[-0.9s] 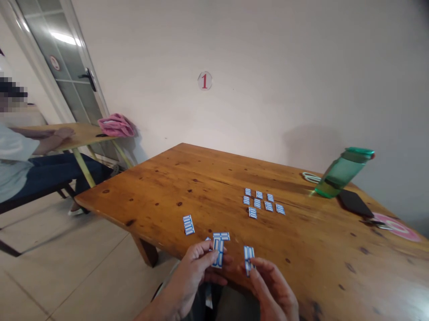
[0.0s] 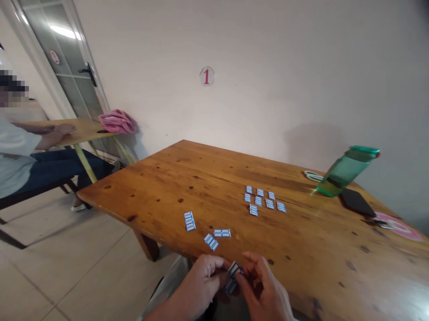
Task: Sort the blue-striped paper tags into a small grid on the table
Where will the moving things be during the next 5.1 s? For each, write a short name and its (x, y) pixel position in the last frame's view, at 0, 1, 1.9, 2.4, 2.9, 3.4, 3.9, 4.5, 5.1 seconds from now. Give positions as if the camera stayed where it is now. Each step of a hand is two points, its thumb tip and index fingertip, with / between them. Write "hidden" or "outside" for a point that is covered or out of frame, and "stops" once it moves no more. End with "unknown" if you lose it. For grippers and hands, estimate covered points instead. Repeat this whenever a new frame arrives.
stack of blue-striped paper tags: (231, 282) (218, 289) (195, 263) (216, 271) (222, 283) (200, 267) stops
blue-striped paper tag: (211, 242) (211, 242) (226, 259) (221, 280) hidden hidden hidden hidden hidden
blue-striped paper tag: (222, 233) (222, 233) (222, 233) (222, 233) (222, 233) (221, 233) (226, 255) (225, 258) (234, 275)
left hand: (241, 275)/(245, 285) (231, 283)/(229, 298) (200, 255)/(202, 258) (224, 266)/(225, 279) (233, 278)/(241, 289) (206, 259)/(209, 263) (205, 258)/(208, 261) stops
right hand: (238, 268)/(240, 258) (230, 272)/(228, 273) (238, 269)/(230, 262) (227, 278)/(229, 288) (225, 271)/(232, 288) (219, 254)/(219, 230) (234, 274)/(232, 249) (229, 261)/(226, 244) (244, 285)/(233, 276)

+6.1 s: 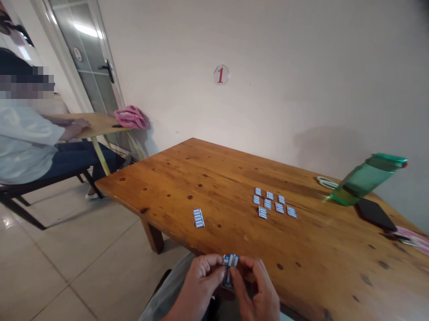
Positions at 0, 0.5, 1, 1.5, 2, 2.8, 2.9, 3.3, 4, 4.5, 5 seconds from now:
stack of blue-striped paper tags: (228, 270) (229, 276) (231, 276) (230, 275) (187, 234) (196, 244) (199, 247) (203, 249) (224, 264) (230, 288) (231, 289)
long blue-striped paper tag: (199, 218) (199, 218) (199, 218) (199, 218) (199, 218) (216, 250) (218, 251) (239, 260) (226, 293) (230, 291) (231, 292)
left hand: (237, 268)/(241, 271) (238, 270)/(240, 278) (235, 270)/(242, 278) (236, 270)/(245, 277) (189, 234)/(192, 230) (200, 241)/(204, 240) (202, 243)/(206, 242) (206, 246)/(210, 244) (236, 271)/(236, 276) (240, 281)/(244, 289) (238, 280)/(245, 290)
right hand: (234, 265)/(234, 265) (236, 274)/(235, 288) (236, 269)/(238, 286) (234, 267)/(239, 283) (214, 246)/(217, 226) (232, 274)/(217, 261) (233, 271)/(220, 261) (248, 267)/(246, 263) (232, 277)/(230, 280) (232, 271)/(236, 286) (235, 272)/(239, 286)

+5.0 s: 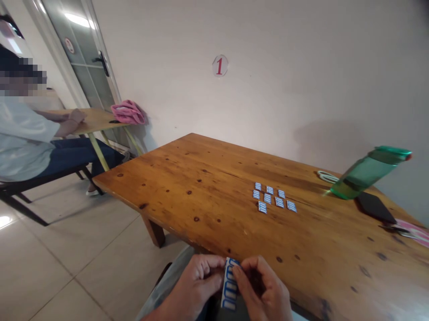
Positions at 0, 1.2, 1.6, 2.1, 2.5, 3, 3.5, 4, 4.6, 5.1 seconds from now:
stack of blue-striped paper tags: (231, 283) (236, 279) (239, 254) (242, 238) (243, 238) (243, 240) (244, 238) (245, 237) (252, 245) (283, 220)
left hand: (238, 274)/(245, 283) (235, 270)/(232, 271) (239, 254)/(236, 253) (238, 239)/(241, 241) (240, 238)/(241, 240) (239, 240)/(241, 238) (239, 237)/(239, 239) (233, 235)/(236, 236) (245, 240)/(246, 243) (257, 202)/(259, 206)
right hand: (234, 265)/(238, 279) (235, 265)/(238, 274) (242, 255)/(242, 266) (253, 239)/(249, 246) (252, 241)/(247, 246) (252, 241)/(247, 246) (251, 240)/(246, 244) (262, 246)/(254, 233) (260, 246)/(256, 252) (285, 218)/(290, 226)

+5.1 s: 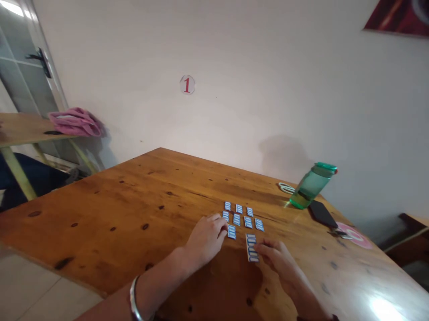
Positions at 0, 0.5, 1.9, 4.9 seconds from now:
stack of blue-striped paper tags: (252, 248) (249, 237) stops
left hand: (225, 231)/(227, 235) (218, 226)/(223, 229) (219, 230)/(224, 236) (233, 271)/(229, 277)
right hand: (253, 246)/(258, 254) (252, 235)/(254, 241) (253, 237)/(252, 232) unknown

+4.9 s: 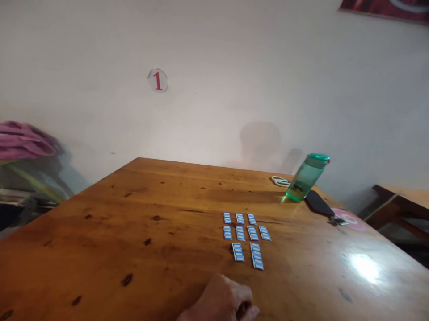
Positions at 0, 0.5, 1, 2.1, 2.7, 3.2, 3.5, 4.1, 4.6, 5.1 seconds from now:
heap of blue-striped paper tags: hidden hidden hidden (220, 261) (197, 270) (188, 269) (167, 269) (159, 248) (187, 276) (173, 268)
left hand: (251, 310)/(247, 319) (248, 302)/(244, 316) (236, 268)/(237, 283) (228, 268)/(218, 236) (188, 290)/(185, 250) (256, 286)/(258, 253) (193, 282)/(187, 244) (172, 246)/(162, 225) (201, 266)/(192, 234) (203, 270)/(201, 236)

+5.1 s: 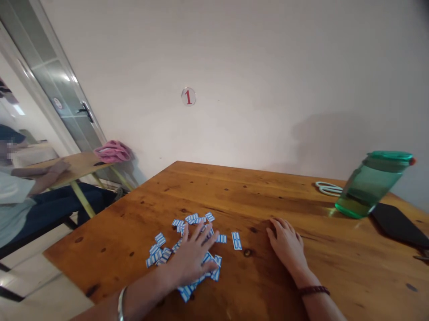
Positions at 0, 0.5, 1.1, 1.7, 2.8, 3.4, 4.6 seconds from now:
heap of blue-striped paper tags: (190, 252) (193, 259) (195, 261) (190, 243) (184, 245) (180, 248) (189, 269)
left hand: (215, 262)/(217, 232) (232, 269)/(232, 235) (210, 241)/(203, 219) (216, 279)/(219, 242) (200, 248)/(195, 222) (230, 309)/(241, 261) (195, 267)/(198, 234)

